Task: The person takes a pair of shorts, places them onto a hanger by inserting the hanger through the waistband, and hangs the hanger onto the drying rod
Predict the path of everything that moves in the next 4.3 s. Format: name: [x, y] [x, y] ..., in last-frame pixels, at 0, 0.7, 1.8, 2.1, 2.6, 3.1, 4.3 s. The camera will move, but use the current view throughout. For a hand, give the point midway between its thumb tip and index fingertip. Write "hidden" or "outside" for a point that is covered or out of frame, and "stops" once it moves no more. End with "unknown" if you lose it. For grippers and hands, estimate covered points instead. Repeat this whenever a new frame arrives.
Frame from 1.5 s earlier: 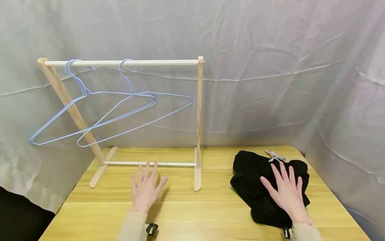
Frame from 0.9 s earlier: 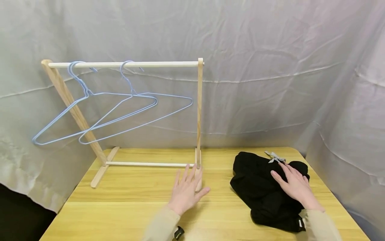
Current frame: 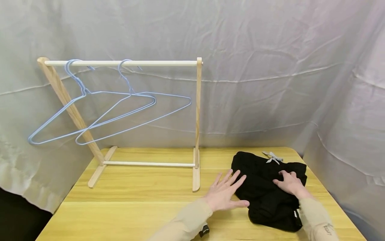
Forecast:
black shorts with drawstring: [266, 189] [267, 189] [240, 192] [217, 205] [212, 210] [212, 210] [201, 209]
left hand: [248, 188] [255, 184] [209, 161] [188, 164] [200, 194] [191, 213] unknown
right hand: [279, 176] [275, 178] [256, 169] [238, 184] [239, 177] [237, 189] [235, 182]

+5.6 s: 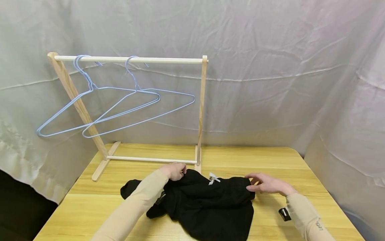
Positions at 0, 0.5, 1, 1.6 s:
black shorts with drawstring: [203, 204] [203, 204] [205, 196] [216, 173]
left hand: [185, 174] [188, 174] [178, 168] [170, 130]
right hand: [247, 183] [244, 180] [248, 167] [260, 119]

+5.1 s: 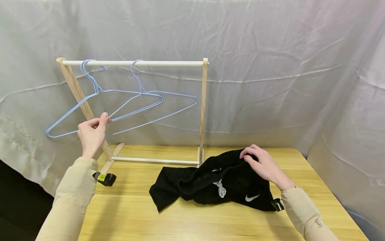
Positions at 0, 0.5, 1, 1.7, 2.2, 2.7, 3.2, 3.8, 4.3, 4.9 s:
light blue wire hanger: [143, 107] [142, 104] [133, 100] [134, 134] [162, 150] [175, 154] [183, 156] [192, 155] [199, 155] [203, 156]
left hand: [110, 117] [109, 114] [99, 113] [89, 150] [114, 157] [129, 156] [138, 156] [147, 154] [158, 153] [164, 153]
right hand: [243, 157] [243, 158] [243, 158] [249, 160] [249, 160] [248, 158] [247, 156] [245, 149] [245, 148] [241, 143]

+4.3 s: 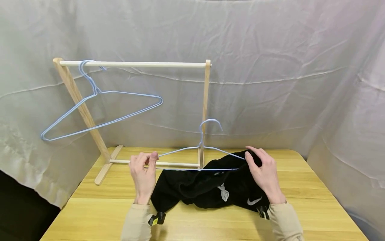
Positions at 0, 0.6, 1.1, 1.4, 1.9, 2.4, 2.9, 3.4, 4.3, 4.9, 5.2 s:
light blue wire hanger: [201, 158] [204, 159] [205, 159] [205, 160] [204, 160] [210, 159] [213, 159] [228, 148] [235, 150] [233, 154] [236, 154]
left hand: [158, 156] [165, 156] [166, 157] [167, 158] [166, 159] [170, 158] [172, 158] [176, 160] [190, 186] [176, 168] [170, 166]
right hand: [247, 150] [243, 146] [239, 143] [240, 143] [238, 141] [229, 143] [221, 151] [236, 141] [245, 142] [244, 151] [248, 152]

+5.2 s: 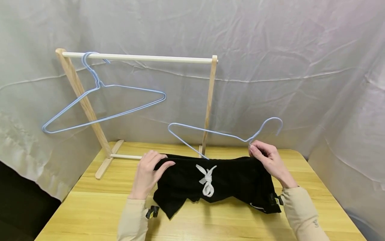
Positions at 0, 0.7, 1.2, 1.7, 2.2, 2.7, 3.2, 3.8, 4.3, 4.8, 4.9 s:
black shorts with drawstring: [215, 181] [215, 184] [217, 188] [216, 191] [216, 191] [215, 191] [214, 190] [214, 188] [211, 188] [206, 182] hidden
light blue wire hanger: [239, 153] [242, 157] [237, 168] [218, 171] [215, 171] [213, 170] [211, 167] [210, 165] [204, 165] [192, 157] hidden
left hand: [173, 163] [172, 165] [173, 165] [190, 166] [190, 168] [188, 166] [185, 164] [194, 160] [199, 159] [189, 149] unknown
right hand: [252, 151] [256, 158] [249, 168] [227, 166] [226, 164] [231, 166] [234, 166] [234, 162] [230, 157] [226, 130] unknown

